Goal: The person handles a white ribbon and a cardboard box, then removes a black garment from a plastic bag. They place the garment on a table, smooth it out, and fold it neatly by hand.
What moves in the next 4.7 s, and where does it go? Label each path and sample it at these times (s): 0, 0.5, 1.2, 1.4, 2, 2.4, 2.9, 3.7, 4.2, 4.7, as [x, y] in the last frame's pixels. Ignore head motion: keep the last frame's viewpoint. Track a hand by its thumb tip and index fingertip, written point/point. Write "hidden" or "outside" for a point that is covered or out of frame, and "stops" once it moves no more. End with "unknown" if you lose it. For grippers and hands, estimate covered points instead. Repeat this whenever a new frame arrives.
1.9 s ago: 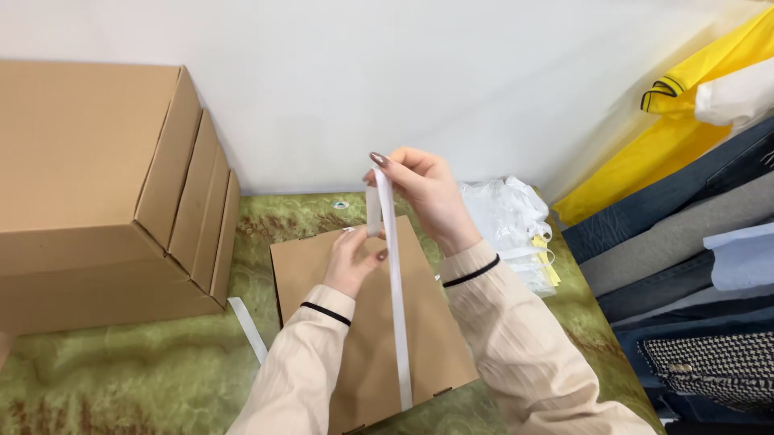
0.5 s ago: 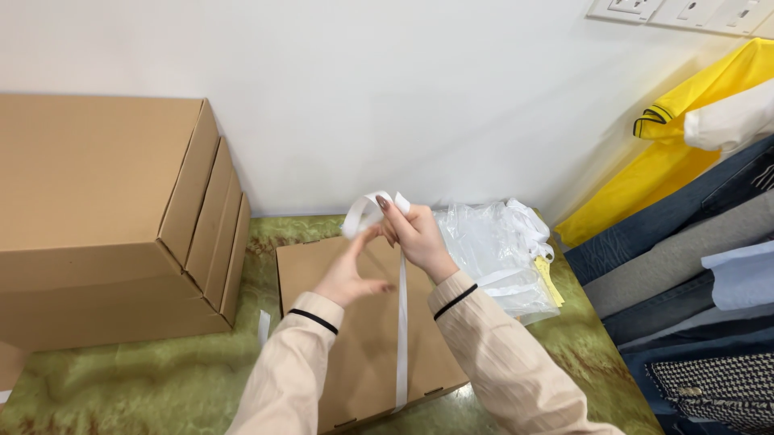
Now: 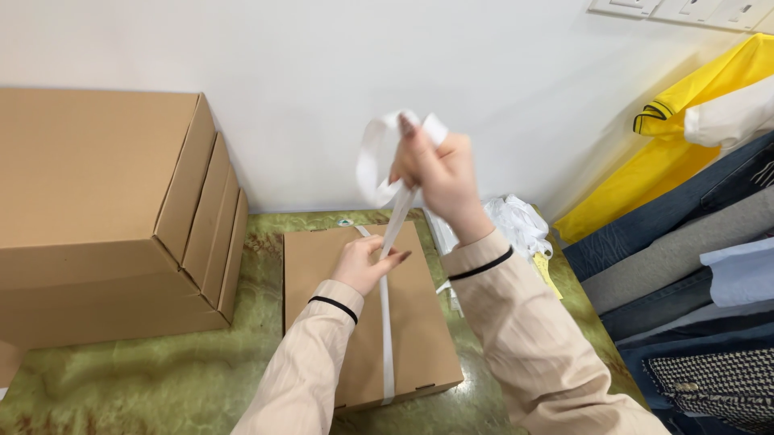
white ribbon: [399, 199] [385, 225] [391, 215] [392, 211] [390, 193] [406, 205] [415, 200] [397, 230] [379, 223] [380, 228]
left hand: [408, 258]/[397, 260] [385, 204]/[386, 260] [422, 134]/[408, 194] [433, 139]/[406, 190] [389, 173]/[408, 149] [418, 272]/[417, 227] [437, 261]/[445, 277] [389, 142]/[397, 193] [364, 98]/[403, 131] [408, 112]/[434, 121]
right hand: [403, 123]/[409, 187] [417, 189]/[404, 202] [378, 232]/[373, 239] [374, 228]/[369, 236] [394, 200]/[400, 247] [416, 141]/[423, 191] [434, 94]/[425, 143] [422, 240]/[402, 238] [441, 208]/[422, 215] [366, 249]/[360, 241]

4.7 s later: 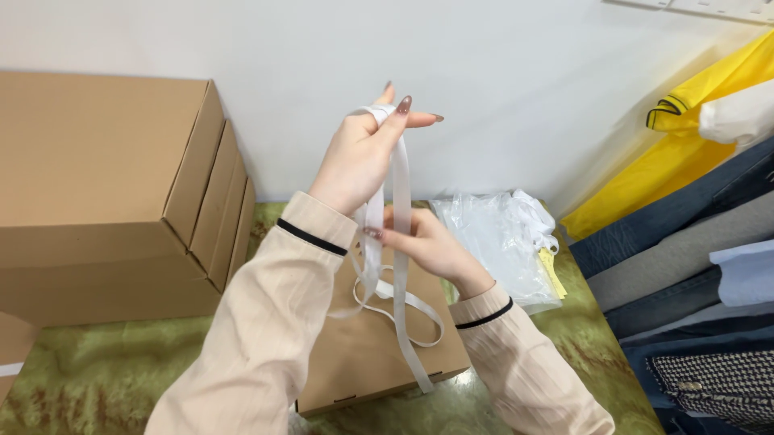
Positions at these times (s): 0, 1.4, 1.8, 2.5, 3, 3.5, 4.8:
white ribbon: [382, 217] [434, 206] [431, 200] [428, 202] [433, 196] [393, 220] [392, 236]
left hand: [412, 99]/[439, 109] [441, 306]/[423, 331] [368, 184]/[366, 218] [467, 235]/[445, 174] [386, 232]/[378, 249] [370, 167]/[381, 189] [310, 244]/[298, 226]
right hand: [368, 238]/[362, 230] [514, 34]/[507, 88] [512, 75]/[514, 117] [433, 141]/[434, 183] [574, 114]/[562, 142] [451, 255]/[450, 264] [418, 234]/[426, 239]

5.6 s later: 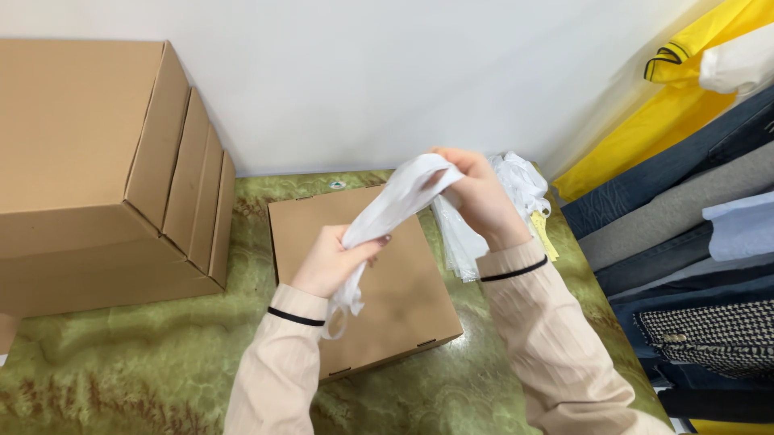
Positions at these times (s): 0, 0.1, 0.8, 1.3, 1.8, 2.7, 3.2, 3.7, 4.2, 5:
white ribbon: [393, 208] [393, 206] [355, 243] [374, 237] [402, 256] [398, 298] [388, 324] [398, 288] [457, 276] [530, 165]
left hand: [387, 246]/[380, 254] [372, 241]/[369, 237] [339, 205]/[334, 191] [385, 215]/[374, 195] [408, 252]/[410, 233] [383, 280]/[408, 291] [403, 306]/[407, 283] [409, 308]/[416, 301] [452, 307]/[442, 302] [416, 261]/[398, 239]
right hand: [420, 169]/[427, 180] [436, 178]/[440, 188] [369, 260]/[364, 257] [414, 259]/[388, 199] [377, 276]/[371, 261] [383, 270]/[386, 274] [379, 290]/[388, 281] [414, 290]/[383, 246] [441, 274]/[431, 269] [529, 166]/[546, 154]

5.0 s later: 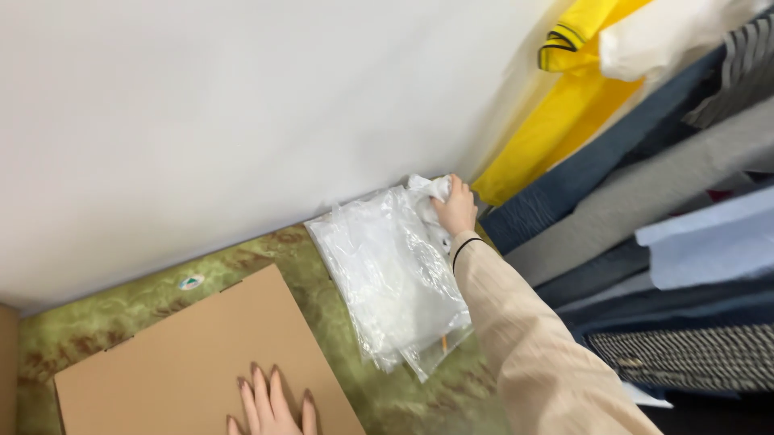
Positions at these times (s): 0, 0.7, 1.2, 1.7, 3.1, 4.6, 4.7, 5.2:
brown cardboard mailer box: [206, 381] [206, 381] [206, 381] outside outside outside outside outside
left hand: [306, 395]/[273, 370] [309, 392]/[276, 365] outside outside outside outside outside outside
right hand: [433, 199]/[449, 178] [410, 204]/[443, 178] [332, 271]/[343, 238] [169, 360]/[190, 315] [361, 413]/[341, 357] outside outside outside

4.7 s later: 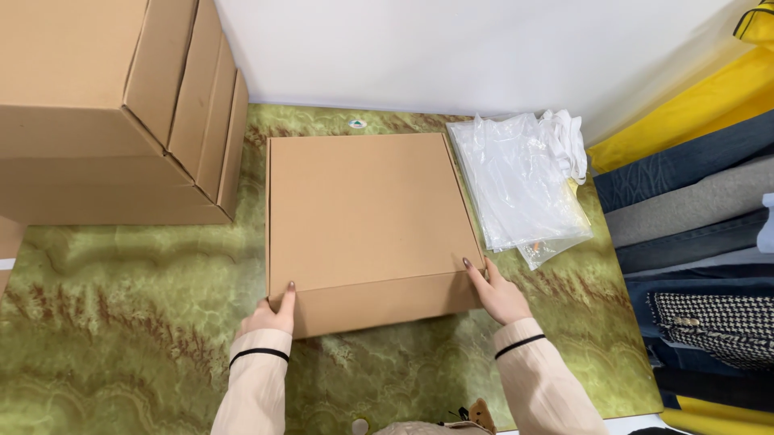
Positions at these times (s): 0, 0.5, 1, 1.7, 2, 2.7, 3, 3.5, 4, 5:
brown cardboard mailer box: [369, 224] [386, 215] [369, 148] [350, 128] [334, 115] [337, 135] stops
dark garment in clear plastic bag: hidden hidden [346, 169] [346, 169] [346, 169] [325, 159] [325, 160] [332, 197] [344, 196] [571, 281]
left hand: [289, 283]/[269, 307] [264, 248]/[265, 288] [295, 164]/[251, 134] [319, 267]/[304, 247] [300, 252]/[288, 232] [279, 174]/[246, 178] [286, 166]/[261, 181] [297, 225]/[274, 241] [304, 205]/[278, 217] [515, 298]/[505, 254]
right hand: [467, 262]/[485, 258] [546, 237]/[519, 241] [482, 79]/[566, 22] [432, 39]/[489, 1] [413, 39]/outside [372, 168]/[402, 146] [363, 149]/[395, 149] [381, 179]/[399, 176] [384, 180]/[398, 173] [588, 284]/[635, 274]

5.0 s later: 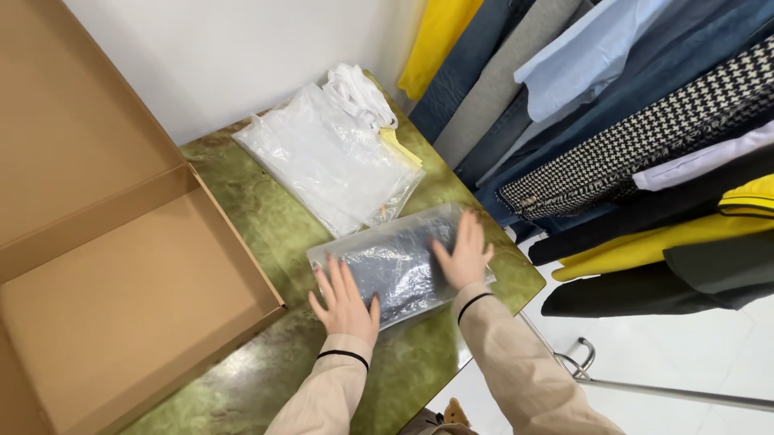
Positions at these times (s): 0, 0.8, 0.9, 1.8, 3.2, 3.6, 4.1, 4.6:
brown cardboard mailer box: [103, 236] [103, 236] [103, 236] [107, 229] [139, 331] [126, 334] [29, 341] outside
dark garment in clear plastic bag: [399, 266] outside stops
left hand: [376, 297]/[342, 263] outside outside outside outside outside outside outside
right hand: [433, 241]/[464, 209] [138, 139]/[188, 79] [99, 129]/[153, 71] [189, 108]/[201, 129] [308, 333]/[306, 268] [273, 293]/[287, 241] [140, 165]/[177, 140] [57, 93]/[128, 115]

